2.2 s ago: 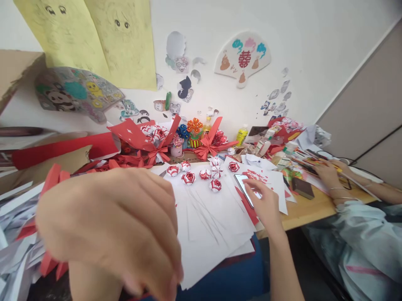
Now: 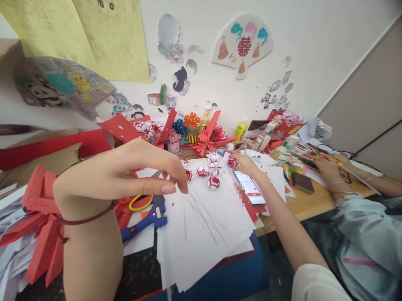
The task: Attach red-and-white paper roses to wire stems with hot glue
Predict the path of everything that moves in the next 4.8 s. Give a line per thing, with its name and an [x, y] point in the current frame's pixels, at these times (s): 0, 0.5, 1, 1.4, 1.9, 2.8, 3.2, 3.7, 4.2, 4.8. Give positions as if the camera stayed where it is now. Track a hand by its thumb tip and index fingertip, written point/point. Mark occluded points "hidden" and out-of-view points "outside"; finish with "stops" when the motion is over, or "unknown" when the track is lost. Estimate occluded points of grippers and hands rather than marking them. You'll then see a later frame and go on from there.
red-and-white paper rose: [232, 161] [237, 149] [229, 157] [232, 165] stops
left hand: [173, 190]/[186, 196] [176, 192]/[188, 196] [188, 189]/[194, 195] [188, 186]/[196, 190] [188, 185]/[194, 190] [185, 182]/[192, 185] [185, 181]/[189, 184] stops
right hand: [235, 166]/[229, 156] [238, 144]/[240, 141] [230, 150]/[231, 152] [251, 171]/[250, 170] [253, 210]/[257, 212] [265, 208]/[265, 211] [263, 205]/[263, 207] [262, 206]/[263, 209] [259, 202]/[260, 204] [247, 206]/[248, 208]

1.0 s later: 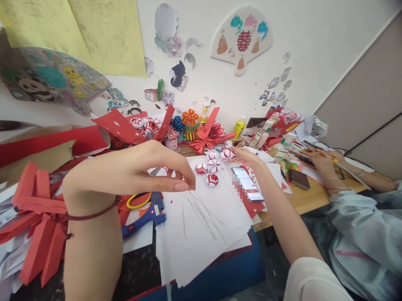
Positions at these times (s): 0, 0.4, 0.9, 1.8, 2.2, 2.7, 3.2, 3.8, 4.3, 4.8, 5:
red-and-white paper rose: [227, 154] [230, 162] stops
left hand: [187, 186]/[193, 192] [187, 183]/[196, 187] [187, 182]/[194, 187] [184, 179]/[191, 182] [184, 178]/[188, 181] [185, 177]/[188, 182] [185, 176]/[188, 181] [184, 175]/[187, 183] [183, 174]/[188, 179] stops
right hand: [229, 147]/[230, 149] [250, 168]/[249, 167] [251, 206]/[255, 208] [262, 204]/[262, 207] [261, 201]/[261, 203] [260, 202]/[260, 205] [257, 199]/[257, 200] [246, 203]/[246, 204] [256, 184]/[258, 185] [259, 183]/[263, 184] [261, 179]/[263, 181]

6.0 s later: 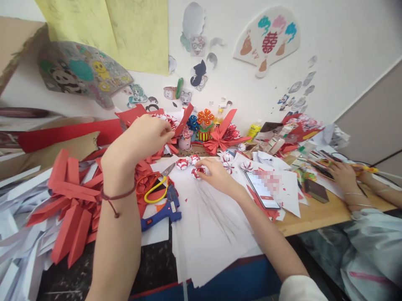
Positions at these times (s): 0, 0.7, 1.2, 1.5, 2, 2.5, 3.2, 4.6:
red-and-white paper rose: [199, 171] [198, 172] [202, 165] [199, 145] [163, 130] [175, 127] [184, 125] [182, 130]
left hand: [174, 135]/[164, 144] [180, 135]/[175, 139] [192, 151]/[199, 143] [185, 152]/[205, 131] [150, 122]/[181, 114] [162, 116]/[182, 118] [173, 112]/[190, 112] [168, 120]/[190, 124]
right hand: [199, 172]/[195, 168] [199, 176]/[193, 165] [201, 175]/[205, 149] [197, 161]/[213, 122] [168, 144]/[168, 96] [171, 144]/[198, 99] [186, 133]/[206, 97] [177, 145]/[182, 108]

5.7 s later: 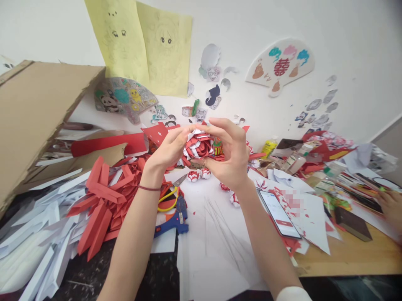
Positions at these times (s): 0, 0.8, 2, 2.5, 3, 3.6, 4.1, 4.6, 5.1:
red-and-white paper rose: [198, 145] [199, 142] [216, 130] [217, 130] [217, 130] [214, 129] [216, 131] [215, 131] [212, 130]
left hand: [192, 129]/[206, 134] [187, 139]/[204, 139] [212, 140]/[212, 117] [209, 134]/[210, 118] [211, 137]/[211, 118] [206, 140]/[207, 118] [208, 139]/[212, 124] [206, 140]/[206, 110] [204, 139]/[207, 120]
right hand: [198, 154]/[213, 121] [196, 157]/[206, 119] [209, 143]/[228, 110] [214, 140]/[232, 111] [215, 141]/[231, 113] [212, 143]/[228, 110] [215, 142]/[229, 111] stops

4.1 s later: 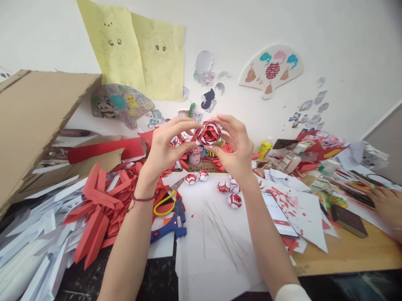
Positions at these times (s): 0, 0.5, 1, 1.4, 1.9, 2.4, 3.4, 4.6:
red-and-white paper rose: [209, 135] [207, 135] [205, 134] [207, 136] [208, 138] [207, 136] [205, 135] [222, 124]
left hand: [201, 143]/[205, 128] [199, 144]/[198, 115] [198, 143]/[200, 125] [200, 138]/[201, 135] [200, 136]/[198, 142] [196, 137]/[201, 131] [197, 143]/[200, 125] [187, 128]/[203, 110]
right hand: [208, 145]/[219, 116] [206, 146]/[219, 116] [209, 147]/[220, 116] [213, 142]/[217, 124] [215, 140]/[214, 128] [211, 142]/[216, 122] [210, 145]/[207, 122] [232, 128]/[221, 113]

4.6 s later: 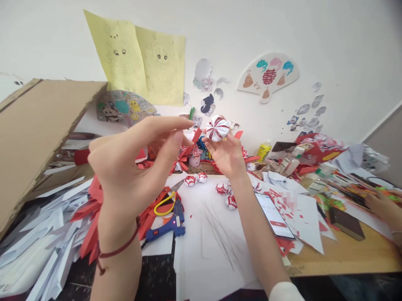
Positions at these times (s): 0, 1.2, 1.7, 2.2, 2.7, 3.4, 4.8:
red-and-white paper rose: [217, 129] [199, 201] [196, 209] [192, 211] stops
blue hot glue gun: [174, 222] [170, 226] [160, 234] [151, 230] [159, 226] stops
left hand: [180, 136]/[193, 122] [151, 237]/[161, 218] [142, 245]/[155, 224] [144, 244]/[152, 252] [153, 237]/[154, 253] [155, 232]/[162, 241] [152, 234]/[158, 246]
right hand: [225, 133]/[216, 119] [195, 212]/[199, 195] [193, 222]/[196, 204] [190, 224]/[192, 198] [216, 205]/[214, 203] [205, 218]/[204, 207] [191, 221]/[189, 202]

